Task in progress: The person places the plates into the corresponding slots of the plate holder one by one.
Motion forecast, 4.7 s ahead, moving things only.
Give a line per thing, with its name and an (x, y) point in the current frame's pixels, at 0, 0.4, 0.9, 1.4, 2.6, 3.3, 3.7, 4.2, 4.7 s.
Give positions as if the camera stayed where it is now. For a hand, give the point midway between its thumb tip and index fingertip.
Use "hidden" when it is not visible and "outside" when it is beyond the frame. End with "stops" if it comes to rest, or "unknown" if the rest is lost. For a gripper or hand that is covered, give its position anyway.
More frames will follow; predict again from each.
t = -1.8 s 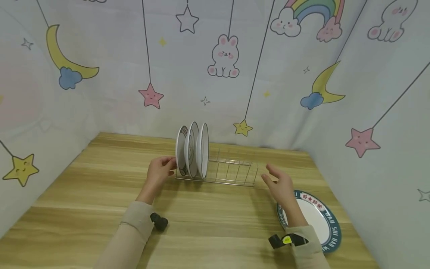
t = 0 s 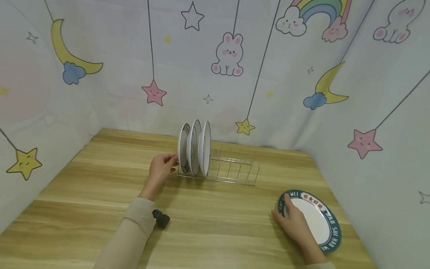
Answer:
white plate with teal lettered rim: (310, 220) (309, 220) (310, 219) (308, 217) (295, 189) (284, 186) (280, 181) (275, 176) (269, 171)
right hand: (276, 201) (274, 202) (274, 205) (274, 205) (287, 185) (285, 177) (282, 172) (278, 168) (270, 164)

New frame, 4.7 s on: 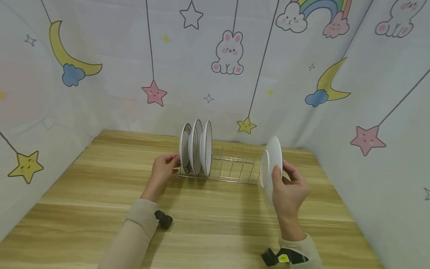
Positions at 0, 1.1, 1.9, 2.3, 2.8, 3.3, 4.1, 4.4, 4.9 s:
white plate with teal lettered rim: (271, 170) (261, 160) (251, 156) (246, 156) (240, 155) (232, 155) (225, 156) stops
right hand: (273, 163) (262, 156) (254, 153) (248, 153) (241, 152) (235, 151) (227, 152) stops

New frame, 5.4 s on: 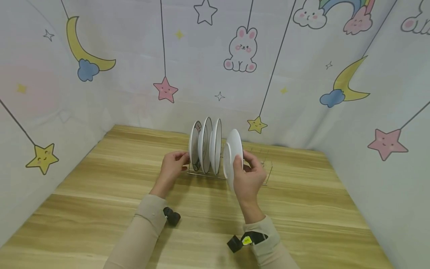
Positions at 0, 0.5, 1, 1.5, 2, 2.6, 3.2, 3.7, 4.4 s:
white plate with teal lettered rim: (233, 159) (232, 159) (232, 157) (231, 156) (230, 155) (233, 151) (233, 148) (231, 147) (230, 145)

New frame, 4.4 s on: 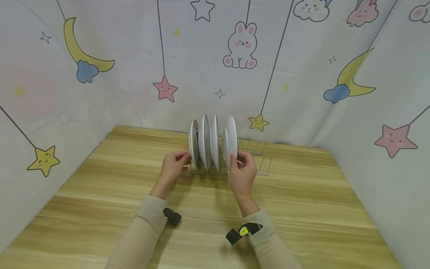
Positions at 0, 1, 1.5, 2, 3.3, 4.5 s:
right hand: (229, 154) (223, 157) (223, 155) (235, 150) (268, 156) (264, 164)

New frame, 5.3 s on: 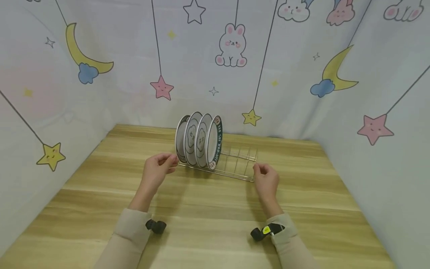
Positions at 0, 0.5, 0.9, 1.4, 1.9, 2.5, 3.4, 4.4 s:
white plate with teal lettered rim: (214, 143) (211, 145) (207, 144) (202, 143) (197, 142) (195, 141) (195, 141) (200, 138)
metal wire plate rack: (218, 162) (214, 165) (210, 165) (206, 164) (201, 163) (198, 161) (198, 161) (202, 159)
left hand: (174, 155) (193, 161) (210, 165) (211, 164) (211, 162) (210, 162) stops
right hand: (250, 165) (245, 172) (239, 174) (233, 175) (226, 175) (228, 170) (234, 156) (235, 163)

